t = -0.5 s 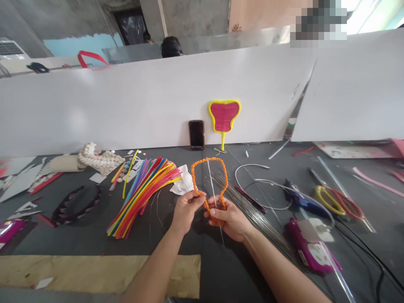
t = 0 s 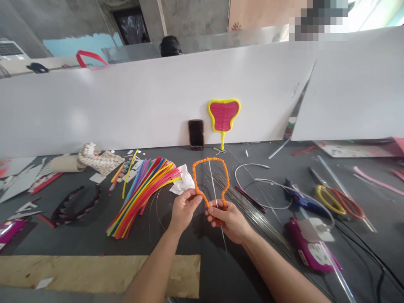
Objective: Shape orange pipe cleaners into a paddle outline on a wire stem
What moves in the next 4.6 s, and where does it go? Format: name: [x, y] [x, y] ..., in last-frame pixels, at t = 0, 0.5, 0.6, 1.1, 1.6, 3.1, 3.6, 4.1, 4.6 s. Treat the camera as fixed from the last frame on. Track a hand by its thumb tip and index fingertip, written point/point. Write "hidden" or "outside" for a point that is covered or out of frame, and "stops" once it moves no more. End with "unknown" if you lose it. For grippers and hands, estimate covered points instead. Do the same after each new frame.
left hand: [201, 196]/[202, 196] [197, 196]/[204, 192] [197, 196]/[204, 194] [196, 197]/[201, 195] [194, 192]/[189, 180] [217, 209]/[212, 199] [226, 216]/[216, 206] [225, 216]/[218, 207] [224, 214]/[216, 205]
right hand: [209, 208]/[209, 207] [209, 208]/[209, 207] [209, 208]/[209, 207] [207, 210]/[208, 209] [210, 206]/[210, 205] [225, 198]/[214, 194] [229, 198]/[219, 197] [229, 199]/[216, 194] [226, 192]/[225, 184]

